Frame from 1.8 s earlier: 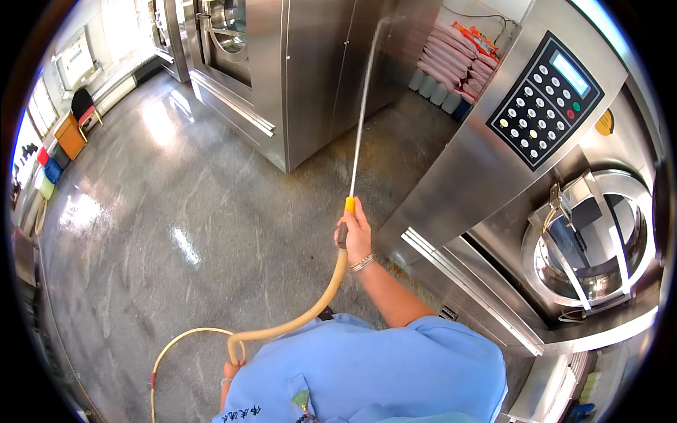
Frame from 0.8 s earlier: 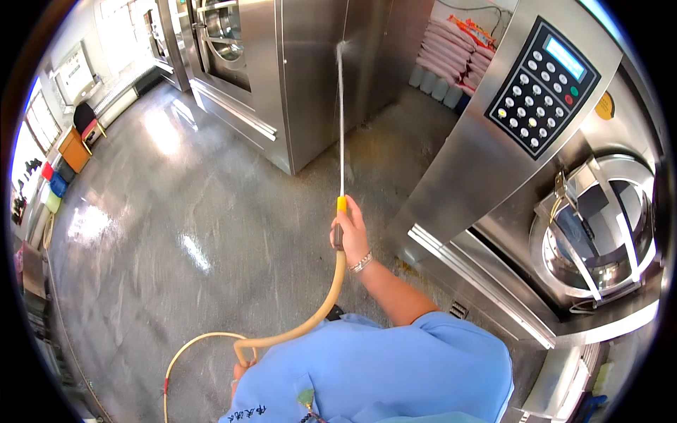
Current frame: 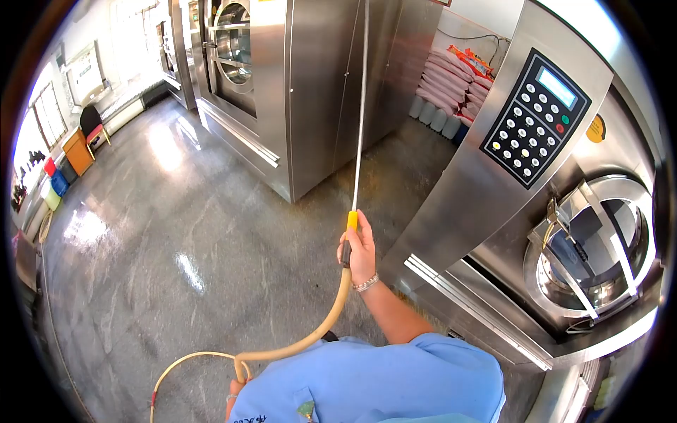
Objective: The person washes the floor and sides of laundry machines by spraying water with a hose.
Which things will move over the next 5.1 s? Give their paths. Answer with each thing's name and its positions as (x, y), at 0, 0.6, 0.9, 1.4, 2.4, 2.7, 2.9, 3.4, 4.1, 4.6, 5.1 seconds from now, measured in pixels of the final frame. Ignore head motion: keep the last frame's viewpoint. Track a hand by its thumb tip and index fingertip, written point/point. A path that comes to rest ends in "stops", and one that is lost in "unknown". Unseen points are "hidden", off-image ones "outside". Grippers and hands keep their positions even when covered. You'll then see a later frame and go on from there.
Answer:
yellow hose with spray nozzle: (313, 337) (306, 346) (304, 347) (297, 355) (304, 345) (300, 345) (302, 338) (300, 327) (308, 247) (312, 237) (301, 247)
left hand: (249, 377)/(248, 383) (249, 379)/(248, 385) (248, 380)/(248, 385) (248, 380)/(246, 385) (247, 372)/(246, 378) (247, 373)/(247, 379) (246, 373)/(245, 379) (247, 370)/(247, 376) (252, 301)/(250, 309) (250, 279)/(247, 287) (243, 272)/(241, 279)
right hand: (353, 230)/(357, 213) (348, 254)/(352, 242) (344, 263)/(348, 255) (335, 287)/(331, 290) (355, 274)/(351, 278) (350, 282)/(346, 287) (357, 279)/(352, 284) (361, 279)/(355, 286) (371, 220)/(365, 224) (369, 205)/(365, 209) (346, 202)/(344, 206)

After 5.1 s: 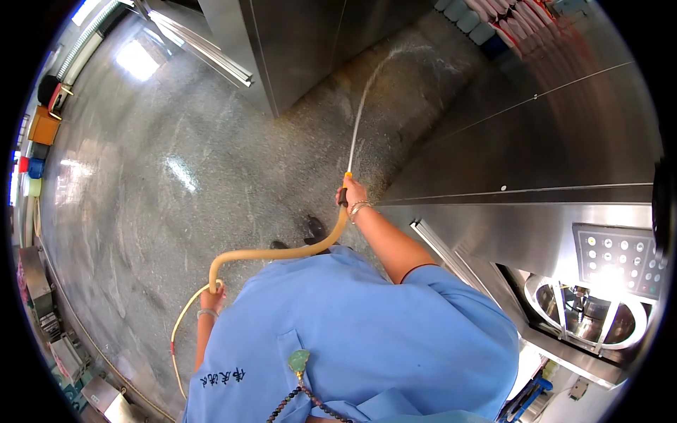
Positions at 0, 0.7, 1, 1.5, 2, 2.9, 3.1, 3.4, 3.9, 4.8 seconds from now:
yellow hose with spray nozzle: (286, 253) (294, 251) (296, 255) (299, 253) (298, 251) (296, 242) (297, 237) (296, 238) (289, 247) (291, 254)
left hand: (223, 285)/(222, 294) (222, 281)/(220, 288) (223, 281)/(220, 289) (224, 281)/(221, 288) (221, 279)/(218, 286) stops
right hand: (348, 175)/(344, 181) (371, 179)/(366, 183) (371, 176)/(368, 179) (381, 177)/(375, 181) (386, 189)/(379, 191) (383, 198)/(377, 201) (387, 189)/(381, 192) (384, 184)/(378, 187) (372, 182)/(365, 186) (370, 183)/(364, 188)

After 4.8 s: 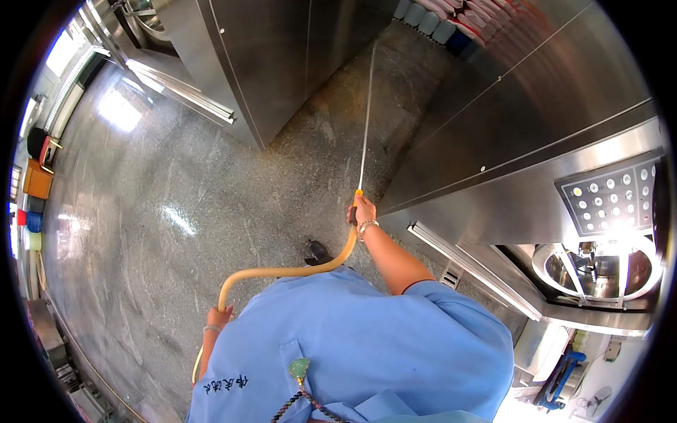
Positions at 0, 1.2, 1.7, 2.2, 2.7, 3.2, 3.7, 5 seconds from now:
yellow hose with spray nozzle: (296, 272) (297, 256) (294, 263) (296, 260) (298, 271) stops
right hand: (358, 193)/(354, 198) (376, 193)/(370, 196) (366, 189)/(361, 191) (372, 190)/(367, 192) (359, 193)/(355, 198) (347, 205)/(344, 211) (359, 206)/(355, 212) (367, 207)/(363, 210)

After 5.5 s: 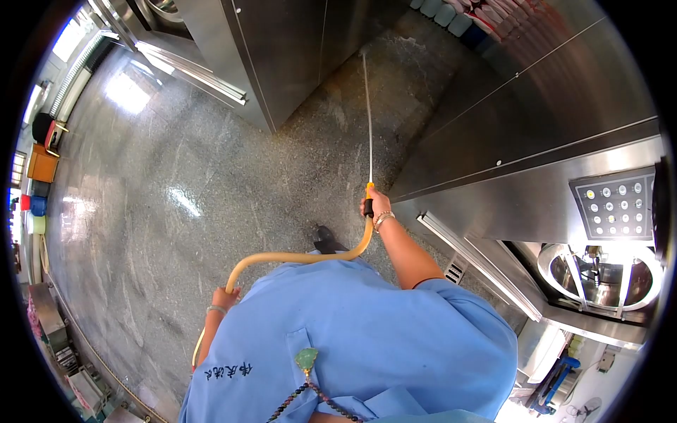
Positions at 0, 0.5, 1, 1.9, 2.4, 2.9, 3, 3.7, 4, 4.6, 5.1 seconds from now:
yellow hose with spray nozzle: (309, 258) (309, 258) (308, 258) (311, 254) (308, 257) (307, 257) (309, 257) (312, 255) (313, 252) (297, 261) (308, 295)
left hand: (239, 289)/(236, 296) (238, 288)/(236, 295) (240, 288)/(236, 294) (237, 288)/(235, 296) (237, 289)/(234, 296) (237, 287)/(235, 295) (236, 288)/(235, 296) (237, 287)/(235, 295) (237, 288)/(235, 296) (252, 307)/(248, 310) (302, 361)/(304, 368)
right hand: (371, 187)/(365, 190) (373, 195)/(370, 200) (369, 194)/(365, 199) (384, 189)/(380, 191) (375, 189)/(370, 193) (373, 184)/(368, 187) (377, 182)/(371, 185) (389, 187)/(384, 188) (394, 187)/(387, 190) (346, 203)/(348, 211) (285, 228)/(290, 231)

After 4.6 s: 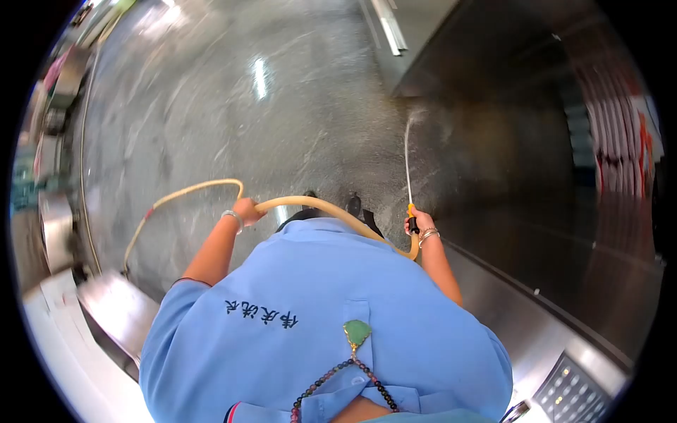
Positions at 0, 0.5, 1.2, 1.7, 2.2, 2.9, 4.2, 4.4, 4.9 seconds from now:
yellow hose with spray nozzle: (338, 213) (320, 245) (275, 293) (271, 309) (288, 292) (273, 294) (280, 303) (280, 293) (295, 279)
left hand: (265, 214)/(258, 213) (261, 292)/(256, 297) (263, 344)/(263, 350) (285, 360)/(289, 362) (288, 343)/(290, 345) (292, 342)/(293, 342) (275, 350)/(278, 351) (269, 344)/(270, 345) (261, 329)/(261, 330)
right hand: (413, 206)/(409, 213) (353, 178)/(354, 184) (284, 229)/(284, 226) (243, 245)/(241, 236) (264, 245)/(266, 240) (254, 188)/(256, 184) (243, 227)/(245, 224) (262, 218)/(263, 215) (312, 193)/(312, 191)

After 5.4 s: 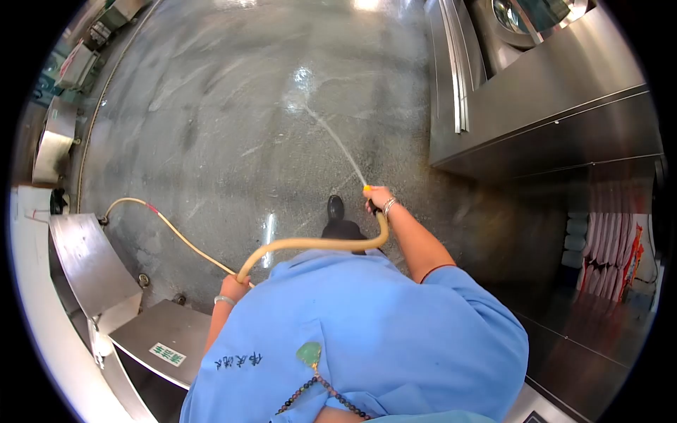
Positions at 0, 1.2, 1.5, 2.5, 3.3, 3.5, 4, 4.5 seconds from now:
yellow hose with spray nozzle: (323, 244) (299, 46) (307, 23) outside outside outside outside outside
left hand: (248, 280)/(245, 283) (223, 50)/(218, 53) (241, 26)/(237, 29) outside outside outside outside outside
right hand: (365, 193)/(364, 193) (370, 48)/(369, 51) (369, 23)/(368, 25) outside outside outside outside outside

